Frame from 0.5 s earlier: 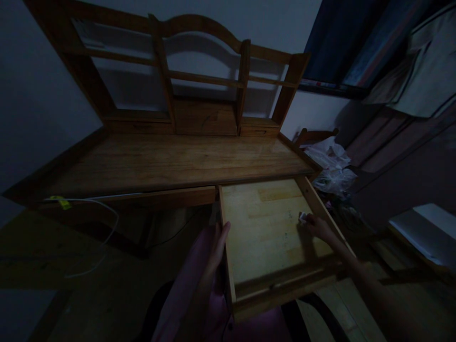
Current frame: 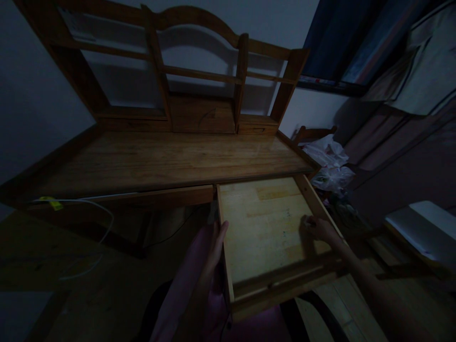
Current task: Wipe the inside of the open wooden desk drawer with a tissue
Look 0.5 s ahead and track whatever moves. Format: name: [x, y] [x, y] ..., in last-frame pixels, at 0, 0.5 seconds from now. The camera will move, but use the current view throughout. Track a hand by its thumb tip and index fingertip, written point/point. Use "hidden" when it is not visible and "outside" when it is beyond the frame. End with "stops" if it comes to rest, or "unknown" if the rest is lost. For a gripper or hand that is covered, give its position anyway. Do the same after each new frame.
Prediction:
white tissue: [307, 222] [281, 238]
right hand: [306, 226]/[307, 226] [284, 240]/[282, 238]

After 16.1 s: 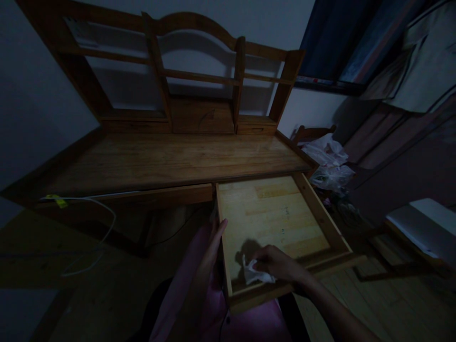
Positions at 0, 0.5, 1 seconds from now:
white tissue: [255, 273] [266, 237] [263, 239]
right hand: [253, 269]/[253, 272] [268, 230]/[264, 231] [274, 247]/[259, 237]

